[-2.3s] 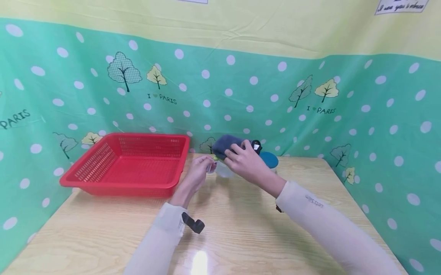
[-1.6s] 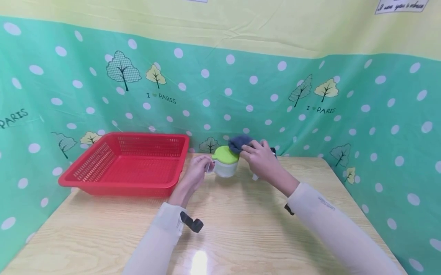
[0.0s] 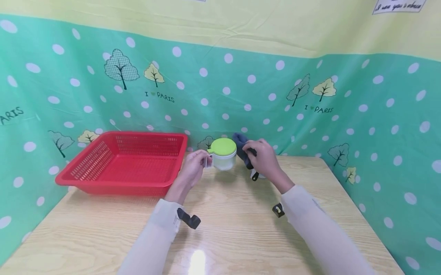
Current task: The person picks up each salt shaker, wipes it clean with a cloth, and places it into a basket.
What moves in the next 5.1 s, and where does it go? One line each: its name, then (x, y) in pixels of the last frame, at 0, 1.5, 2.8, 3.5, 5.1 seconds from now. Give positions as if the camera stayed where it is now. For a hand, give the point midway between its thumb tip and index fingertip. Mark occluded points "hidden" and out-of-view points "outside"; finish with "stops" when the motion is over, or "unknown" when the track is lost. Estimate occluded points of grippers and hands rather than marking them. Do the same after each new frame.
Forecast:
salt shaker with green lid: (223, 154) (223, 149) (190, 137) (155, 146) (162, 160)
dark blue cloth: (243, 149) (232, 172) (263, 158) (295, 159) (302, 175)
left hand: (205, 156) (206, 153) (169, 140) (135, 148) (147, 157)
right hand: (242, 151) (229, 177) (267, 162) (300, 161) (304, 180)

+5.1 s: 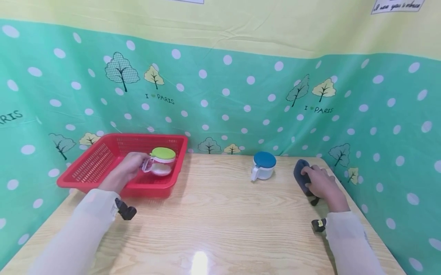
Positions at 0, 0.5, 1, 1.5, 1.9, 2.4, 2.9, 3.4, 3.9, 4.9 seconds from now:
left hand: (147, 159) (144, 169) (140, 173) (141, 163) (163, 148) (197, 144) (222, 154) (241, 167) (252, 173) (255, 172)

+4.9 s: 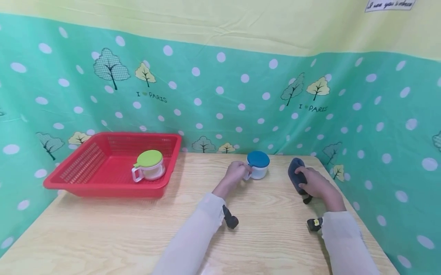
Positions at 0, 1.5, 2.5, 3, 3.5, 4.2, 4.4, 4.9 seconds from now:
salt shaker with blue lid: (258, 165) (242, 158) (229, 159) (227, 158) (227, 159) (227, 162) stops
dark blue cloth: (296, 174) (275, 151) (244, 143) (241, 146) (240, 144) (235, 144) (236, 142) (231, 150)
left hand: (249, 171) (228, 160) (215, 160) stops
right hand: (297, 179) (278, 160) (243, 156) (241, 159) (241, 158) (234, 157) (235, 155) (233, 162)

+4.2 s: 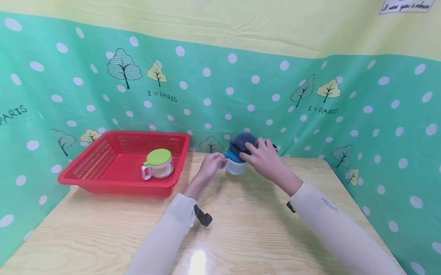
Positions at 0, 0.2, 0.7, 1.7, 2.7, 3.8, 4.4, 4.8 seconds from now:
salt shaker with blue lid: (236, 162) (235, 161) (233, 164) (233, 158) (234, 159) (230, 153) (227, 153) (227, 151)
dark blue cloth: (244, 144) (245, 142) (240, 150) (253, 148) (247, 141) (248, 146) (247, 153) (245, 155)
left hand: (223, 161) (222, 161) (221, 160) (219, 159) (219, 160) (215, 155) stops

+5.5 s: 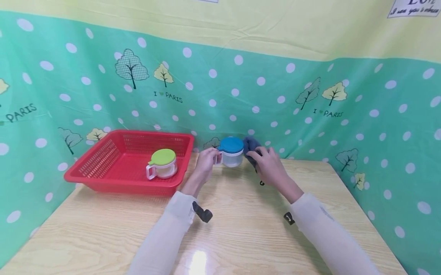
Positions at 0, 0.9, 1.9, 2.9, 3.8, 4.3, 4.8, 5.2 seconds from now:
salt shaker with blue lid: (232, 152) (230, 150) (231, 151) (230, 149) (233, 149) (235, 150) (241, 155) (243, 159)
dark blue cloth: (252, 150) (245, 159) (249, 158) (238, 167) (252, 154) (254, 155) (259, 154) (260, 153)
right hand: (250, 159) (244, 170) (248, 166) (240, 176) (254, 160) (255, 157) (259, 154) (259, 153)

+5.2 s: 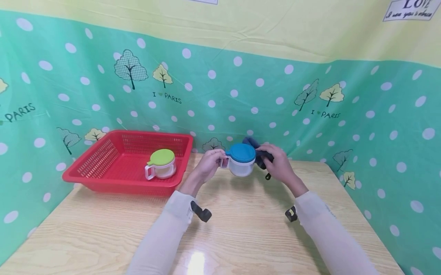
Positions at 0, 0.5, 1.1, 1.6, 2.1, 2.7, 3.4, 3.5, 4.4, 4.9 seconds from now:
salt shaker with blue lid: (242, 160) (245, 166) (245, 168) (246, 171) (244, 169) (239, 158) (235, 153) (235, 153) (234, 151) (232, 150)
dark blue cloth: (259, 154) (261, 155) (262, 153) (266, 160) (266, 167) (258, 175) (247, 177) (251, 173) (251, 167) (239, 171)
left hand: (223, 158) (226, 163) (226, 165) (226, 166) (224, 164) (220, 157) (217, 154) stops
right hand: (257, 154) (259, 155) (262, 155) (263, 158) (260, 163) (258, 170) (249, 173) (252, 171) (251, 169) (243, 175)

